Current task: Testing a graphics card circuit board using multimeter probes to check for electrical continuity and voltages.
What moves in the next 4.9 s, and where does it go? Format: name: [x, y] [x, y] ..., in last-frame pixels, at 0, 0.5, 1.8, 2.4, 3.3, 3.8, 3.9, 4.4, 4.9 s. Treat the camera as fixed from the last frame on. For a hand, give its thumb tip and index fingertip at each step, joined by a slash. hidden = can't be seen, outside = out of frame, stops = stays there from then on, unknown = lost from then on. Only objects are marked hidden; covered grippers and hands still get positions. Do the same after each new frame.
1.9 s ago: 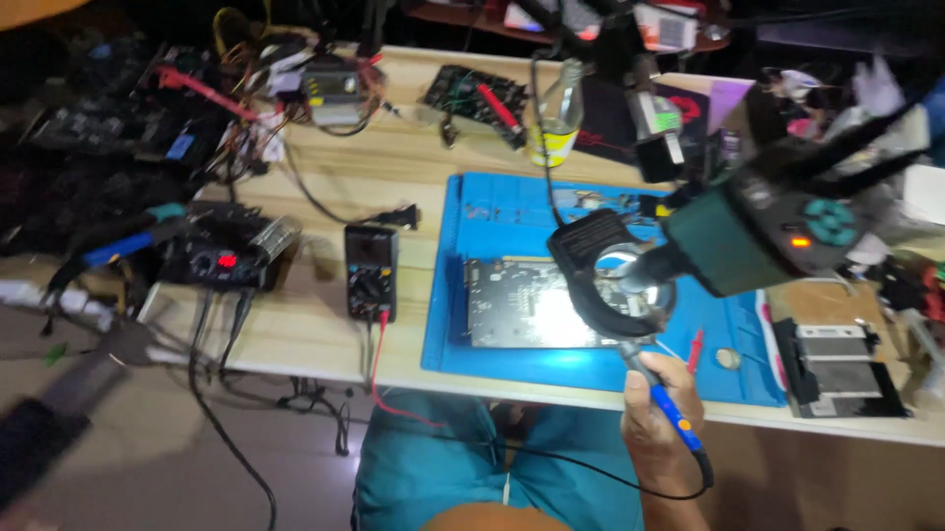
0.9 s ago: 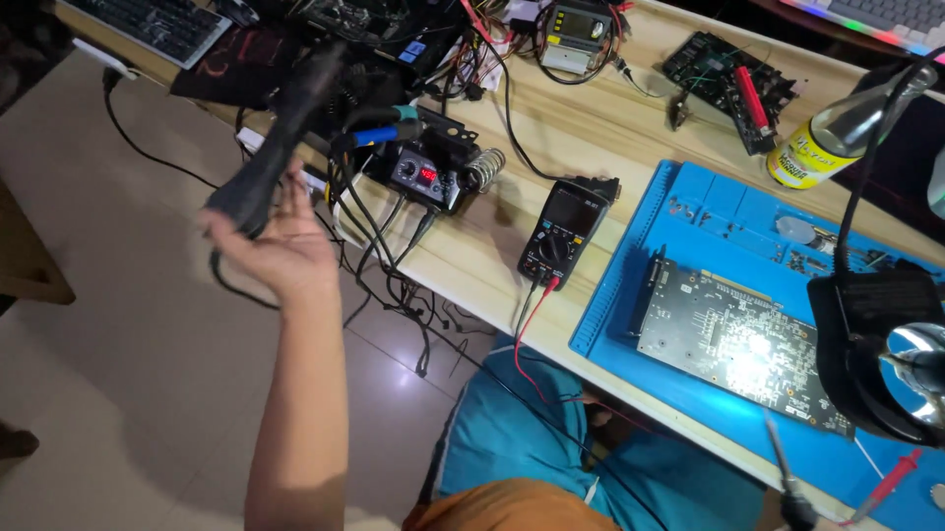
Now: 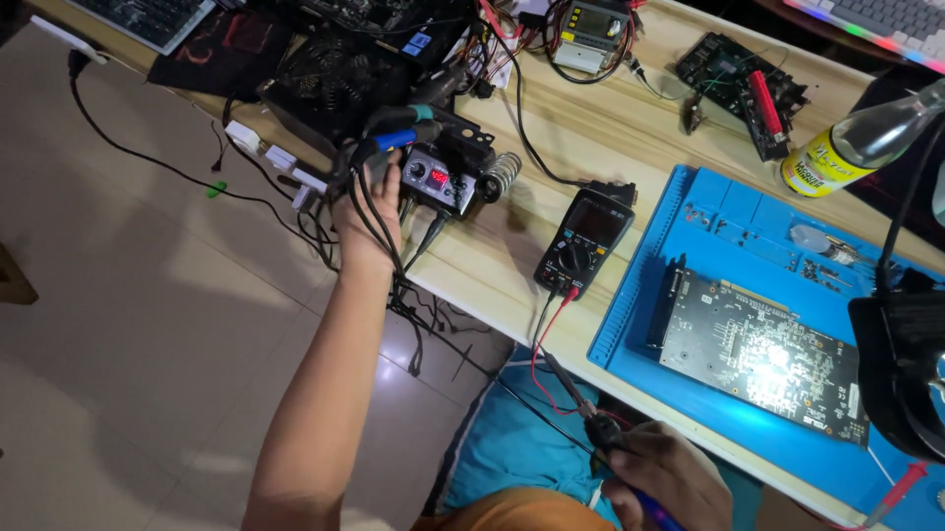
blue-handled soldering iron: [611, 445] [639, 436] [493, 127] [500, 239] [509, 206] stops
red multimeter probe: [901, 488] [901, 488] [901, 488] [901, 488] [901, 488] [901, 488] [901, 488] [901, 488] [923, 481]
graphics card circuit board: [759, 357] [759, 357] [759, 357] [759, 357] [759, 357] [759, 357] [759, 357] [759, 357] [743, 345]
left hand: [355, 178]/[355, 152] [355, 215]/[379, 200] [338, 299]/[324, 281] [501, 420]/[515, 409] unknown
right hand: [607, 482]/[603, 461] [633, 462]/[627, 439] [475, 135]/[485, 121] [482, 239]/[488, 225] [518, 271]/[519, 236] [766, 482]/[767, 470] [809, 500]/[808, 489] [838, 483]/[883, 486] [881, 505]/[900, 498]

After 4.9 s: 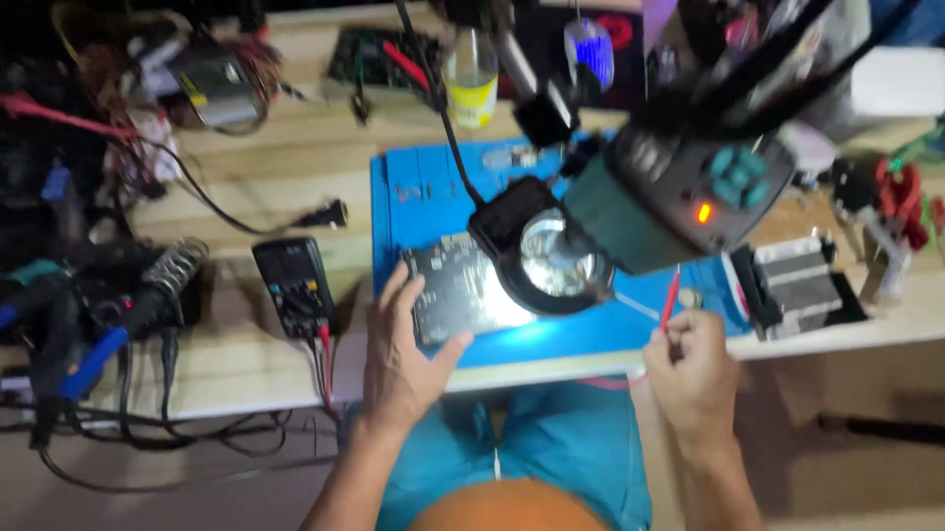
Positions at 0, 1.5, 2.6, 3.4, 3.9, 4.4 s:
red multimeter probe: [669, 302] [604, 324] [594, 324] [596, 325] [596, 324] [615, 300]
right hand: [661, 337]/[670, 322] [582, 303]/[578, 285] [570, 310]/[568, 302] [570, 310]/[571, 316] [573, 309]/[573, 319] [611, 295]/[608, 251]

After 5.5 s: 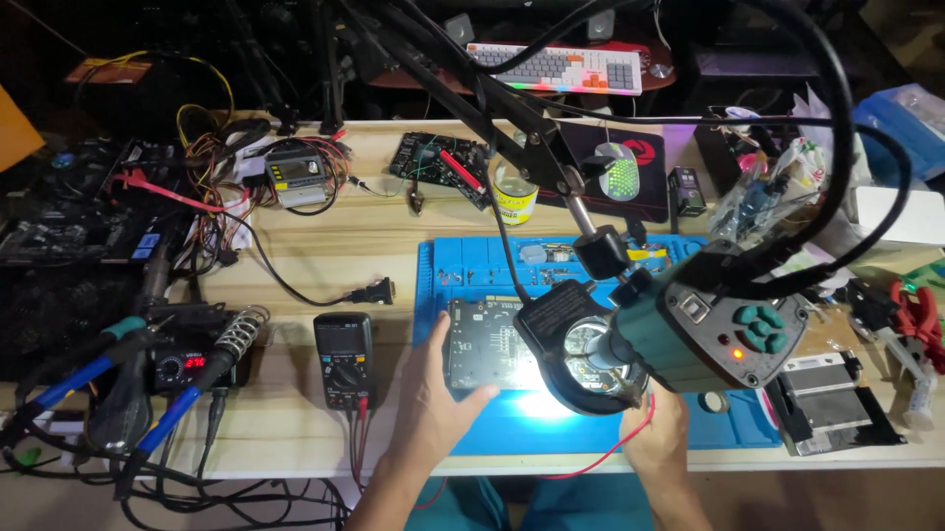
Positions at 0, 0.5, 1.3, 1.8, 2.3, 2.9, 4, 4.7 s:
red multimeter probe: [650, 395] [635, 408] [637, 409] [636, 409] [635, 410] [636, 412] [674, 406] [655, 397]
right hand: [643, 408]/[632, 359] [639, 413]/[650, 350] [631, 398]/[646, 344] [632, 401]/[640, 352] [634, 406]/[628, 363] [627, 400]/[633, 353] [630, 377]/[699, 357] [604, 366]/[680, 319]

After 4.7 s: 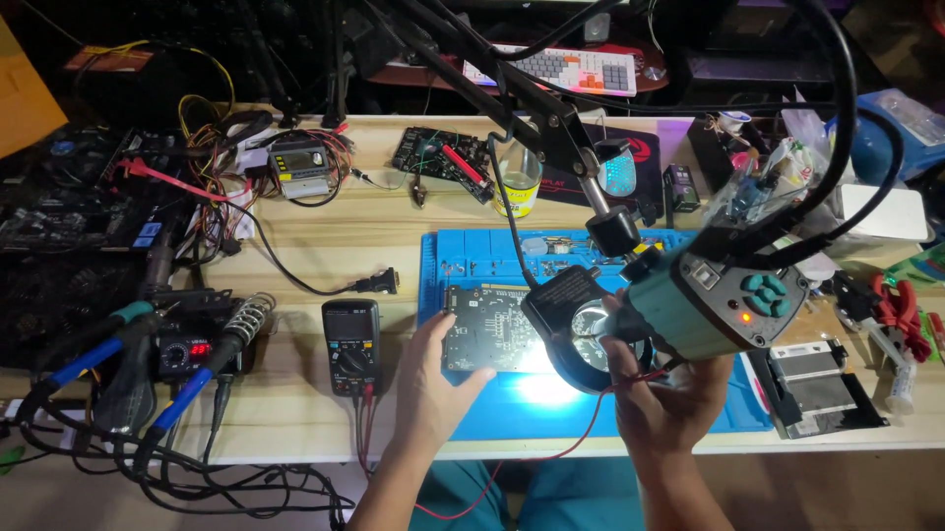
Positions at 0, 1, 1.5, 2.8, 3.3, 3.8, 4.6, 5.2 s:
red multimeter probe: [659, 373] [657, 375] [658, 376] [637, 394] [651, 387] [649, 390] [665, 381] [667, 380]
right hand: [609, 345]/[683, 299] [612, 347]/[678, 296] [611, 344]/[676, 298] [630, 402]/[639, 356] [630, 398]/[639, 359] [633, 399]/[645, 360] [644, 399]/[649, 349] [641, 399]/[648, 352]

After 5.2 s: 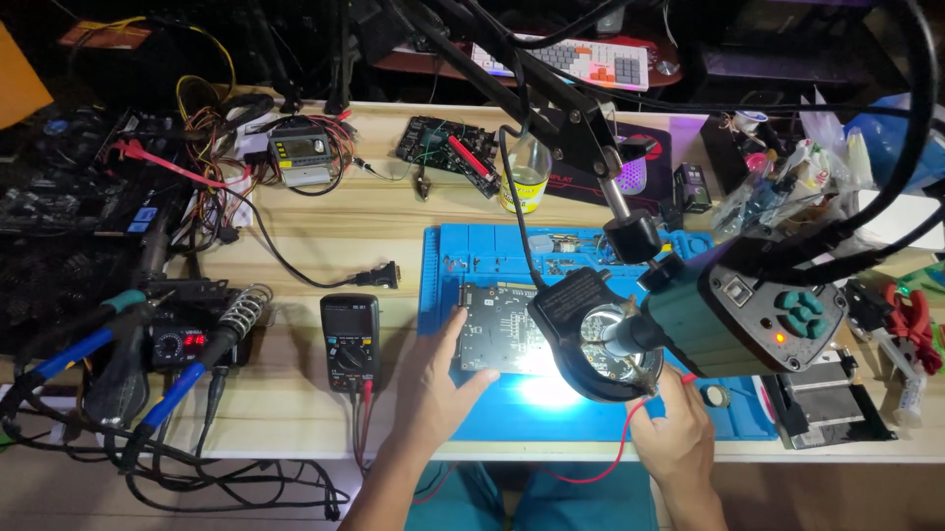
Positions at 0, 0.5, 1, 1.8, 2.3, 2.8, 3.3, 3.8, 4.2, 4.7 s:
red multimeter probe: [670, 385] [662, 390] [663, 389] [680, 386] [685, 436] [626, 397] stops
right hand: [643, 403]/[652, 356] [647, 403]/[651, 354] [642, 403]/[650, 357] [643, 400]/[647, 365] [675, 415]/[677, 371] [603, 382]/[603, 372] [608, 383]/[594, 390] [603, 386]/[590, 394] stops

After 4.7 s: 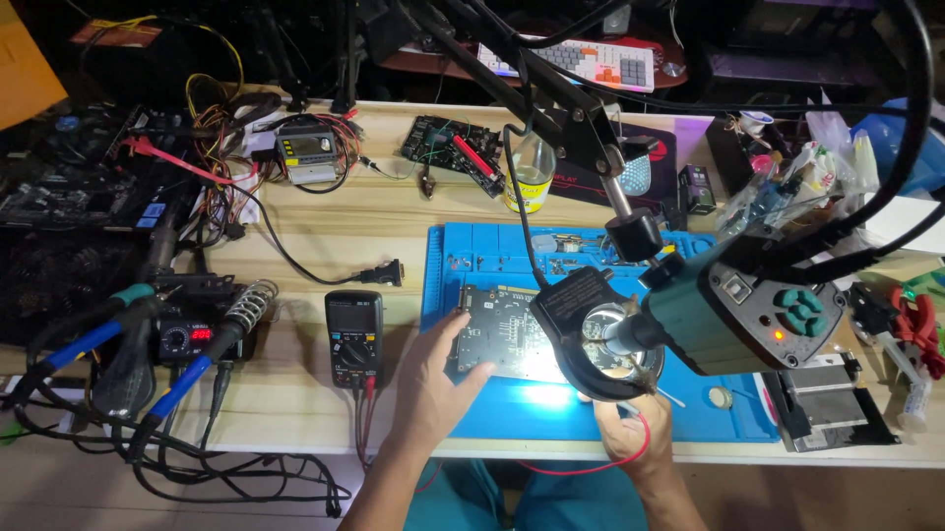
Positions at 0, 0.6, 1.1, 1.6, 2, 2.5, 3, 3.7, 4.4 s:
red multimeter probe: [628, 403] [628, 403] [630, 405] [630, 405] [633, 407] [666, 388] [666, 390] [664, 391] [659, 392]
right hand: [602, 384]/[590, 387] [606, 384]/[594, 388] [611, 384]/[595, 387] [610, 385]/[594, 386] [617, 389]/[610, 398] [653, 390]/[658, 343] [655, 387]/[657, 343] [650, 380]/[653, 343] [647, 391]/[645, 335]

